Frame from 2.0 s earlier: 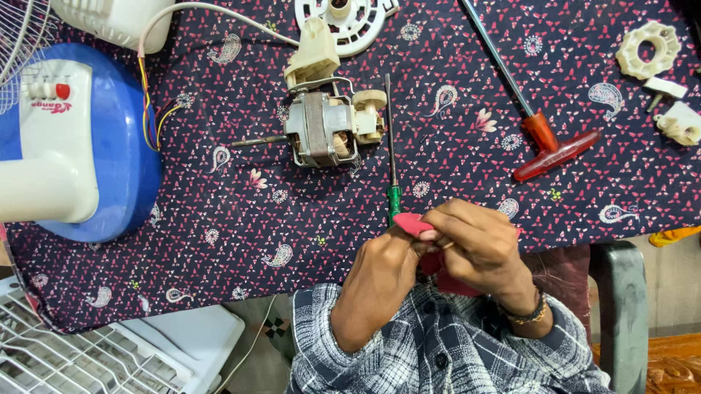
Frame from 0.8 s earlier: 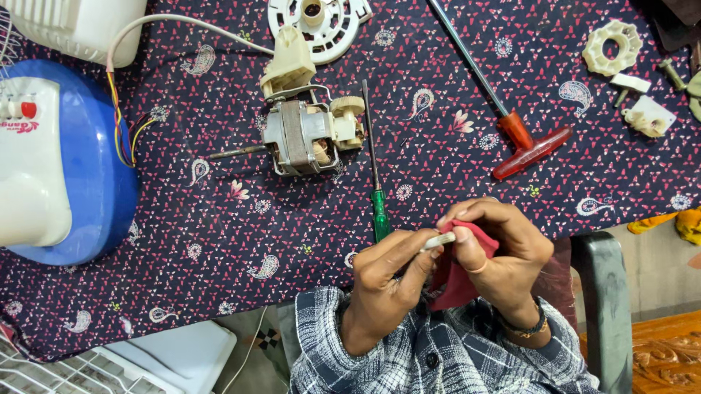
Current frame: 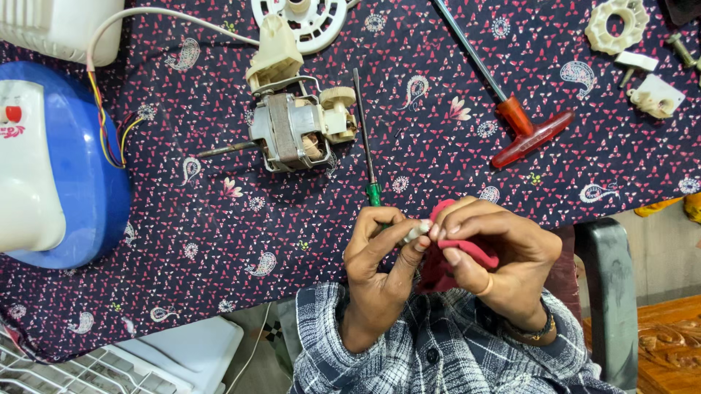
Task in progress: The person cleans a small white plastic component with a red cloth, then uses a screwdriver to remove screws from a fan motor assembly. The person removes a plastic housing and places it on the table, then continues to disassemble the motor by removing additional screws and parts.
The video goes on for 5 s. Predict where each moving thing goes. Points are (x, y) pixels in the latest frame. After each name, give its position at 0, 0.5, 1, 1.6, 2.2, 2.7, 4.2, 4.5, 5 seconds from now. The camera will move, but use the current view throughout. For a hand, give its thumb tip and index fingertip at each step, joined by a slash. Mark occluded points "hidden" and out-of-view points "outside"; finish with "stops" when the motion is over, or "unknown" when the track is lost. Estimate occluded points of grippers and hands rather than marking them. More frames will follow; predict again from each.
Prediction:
small white plastic gear shaft: (414, 233) (393, 190) (401, 193) (403, 194) (399, 205) (396, 213) (399, 181) (401, 186) (404, 193)
red cloth: (451, 254) (427, 236) (428, 233) (427, 231) (429, 230) (423, 240) (440, 210) stops
left hand: (427, 238)/(421, 221) (405, 201)/(399, 191) (408, 203)/(398, 186) (408, 203)/(398, 185) (408, 205)/(394, 203) (399, 219)/(393, 214) (399, 196)/(419, 183) (404, 201)/(415, 186) (409, 203)/(411, 183)
right hand: (448, 246)/(453, 231) (418, 189)/(418, 174) (417, 185)/(419, 177) (416, 186)/(418, 179) (411, 191)/(415, 182) (408, 201)/(407, 191) (430, 169)/(435, 148) (426, 185)/(430, 170) (422, 189)/(433, 174)

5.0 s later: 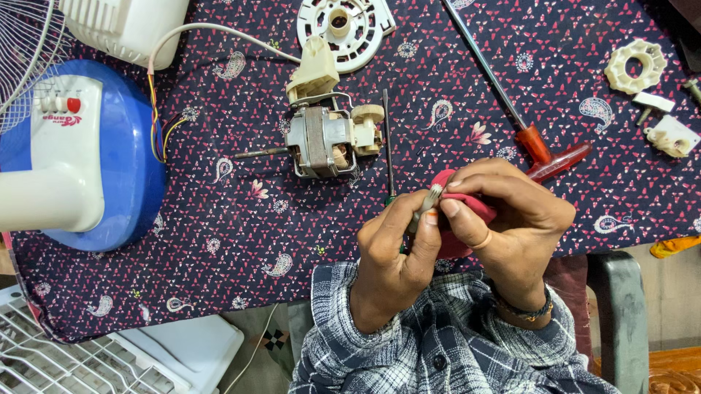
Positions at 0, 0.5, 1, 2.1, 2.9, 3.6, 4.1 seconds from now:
small white plastic gear shaft: (427, 202) (417, 200) (423, 200) (399, 223) (406, 230) (405, 221) (423, 214)
red cloth: (458, 219) (458, 207) (473, 202) (478, 245) (444, 243) (430, 230) (422, 237)
left hand: (431, 212)/(434, 195) (423, 203)/(425, 187) (427, 204)/(427, 192) (434, 229)/(422, 208) (429, 230)/(425, 216) (409, 221)/(415, 216) (429, 225)/(433, 200)
right hand: (445, 200)/(456, 187) (496, 177)/(484, 173) (558, 144)/(526, 146) (476, 230)/(471, 213) (466, 239)/(474, 233) (449, 224)/(445, 206) (445, 214)/(448, 201)

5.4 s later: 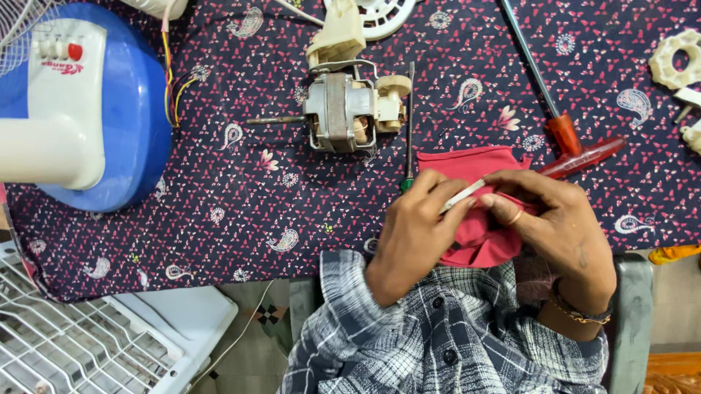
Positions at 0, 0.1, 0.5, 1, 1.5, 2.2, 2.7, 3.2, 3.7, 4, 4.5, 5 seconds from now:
small white plastic gear shaft: (462, 196) (472, 178) (467, 138) (459, 135) stops
red cloth: (476, 210) (477, 208) (476, 227) (463, 227) (462, 224) (476, 222) stops
fan motor assembly: (343, 112) (343, 112) (343, 112) (347, 103) (327, 103) (339, 105) (339, 116) stops
red T-handle screwdriver: (552, 109) (552, 109) (552, 109) (552, 109) (552, 109) (555, 105) (570, 166) (510, 261) (529, 259) (532, 260) (544, 247) (539, 253)
left hand: (469, 202)/(466, 184) (476, 185)/(474, 172) (470, 155)/(468, 131) (381, 92)/(363, 81) (333, 73)/(334, 73) (333, 79)/(350, 84) (355, 105)/(358, 101) (353, 95)/(358, 99) (372, 116)/(363, 110) (373, 117)/(363, 113) (360, 102)/(357, 103) (362, 109)/(357, 104)
right hand: (490, 204)/(491, 182) (482, 205)/(487, 184) (470, 241)/(470, 210) (455, 187)/(458, 169) (440, 192)/(444, 175) (535, 155)/(569, 119) (571, 183)/(571, 178) (544, 287)/(527, 263) (567, 282)/(547, 258) (572, 283)/(550, 263) (609, 256)/(557, 238) (589, 281)/(557, 252)

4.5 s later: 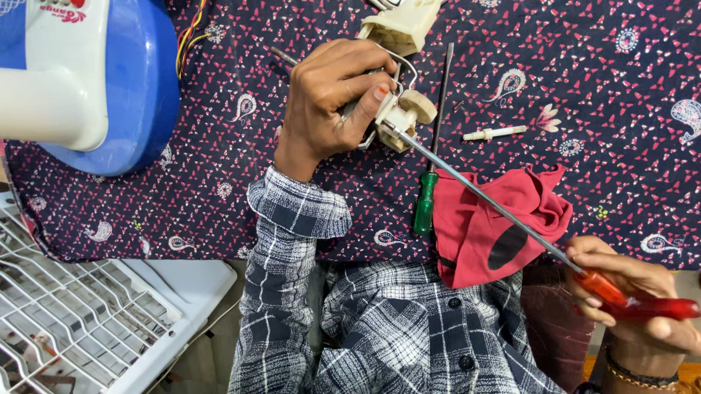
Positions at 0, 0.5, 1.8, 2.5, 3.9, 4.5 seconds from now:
red T-handle screwdriver: (561, 256) (556, 262) (563, 260) (587, 216) (547, 241) (583, 239)
left hand: (389, 85)/(385, 86) (390, 93)/(385, 86) (382, 83)/(378, 80) (482, 182)/(515, 159) (483, 202)/(477, 200) (501, 210)/(523, 204)
right hand: (633, 275)/(577, 248) (605, 297)/(575, 263) (613, 312)/(587, 281) (632, 254)/(577, 242) (533, 231)/(514, 218) (551, 229)/(566, 213)

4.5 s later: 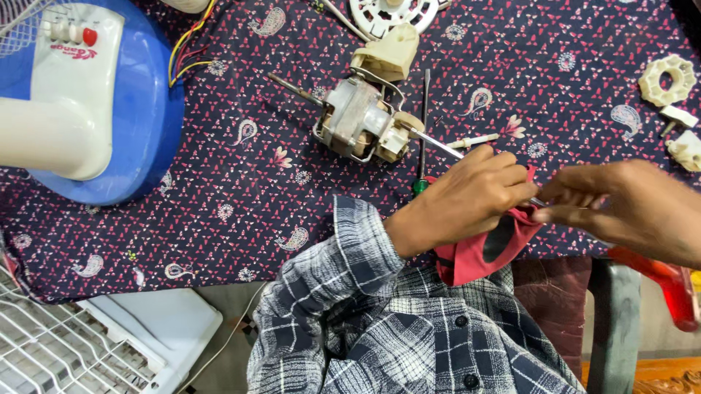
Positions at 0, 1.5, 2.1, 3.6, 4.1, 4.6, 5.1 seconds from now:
fan motor assembly: (356, 118) (356, 118) (356, 118) (371, 116) (368, 124) (366, 110) (366, 110)
red T-handle screwdriver: (575, 225) (545, 239) (544, 239) (534, 256) (549, 270) (546, 226) (551, 208)
left hand: (503, 205)/(523, 198) (506, 210)/(514, 199) (505, 211)/(513, 199) (399, 88)/(390, 65) (377, 110)/(386, 85) (492, 191)/(515, 161) (502, 191)/(499, 181)
right hand: (544, 221)/(554, 207) (599, 255)/(591, 241) (599, 257)/(593, 243) (594, 268)/(567, 272) (580, 316)/(563, 289) (601, 285)/(564, 240) (577, 251)/(579, 207)

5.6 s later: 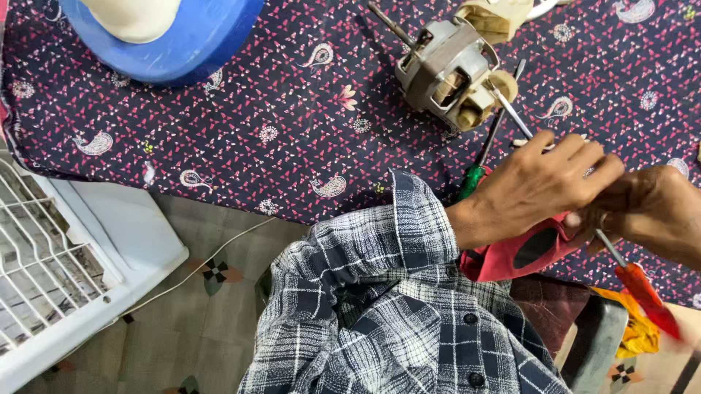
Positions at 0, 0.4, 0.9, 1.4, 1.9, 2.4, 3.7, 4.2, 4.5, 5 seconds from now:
fan motor assembly: (447, 72) (447, 72) (447, 72) (447, 72) (457, 63) outside (454, 84) stops
red T-handle screwdriver: (602, 239) (618, 237) (631, 242) (590, 249) (614, 192) (629, 204) outside stops
left hand: (587, 185)/(591, 162) (583, 195)/(568, 187) (575, 188)/(582, 173) (565, 158)/(590, 130) (516, 94)/(497, 39) outside (466, 140)/(500, 82) (464, 127)/(493, 74) (467, 127)/(495, 75) (476, 127)/(502, 76)
right hand: (582, 220)/(575, 214) (601, 211)/(578, 207) (591, 216)/(579, 210) (575, 228)/(558, 213) (614, 208)/(594, 192) (615, 212)/(604, 188) (496, 130)/(519, 88) (493, 138)/(521, 98) (487, 134)/(514, 90) (496, 121)/(508, 101)

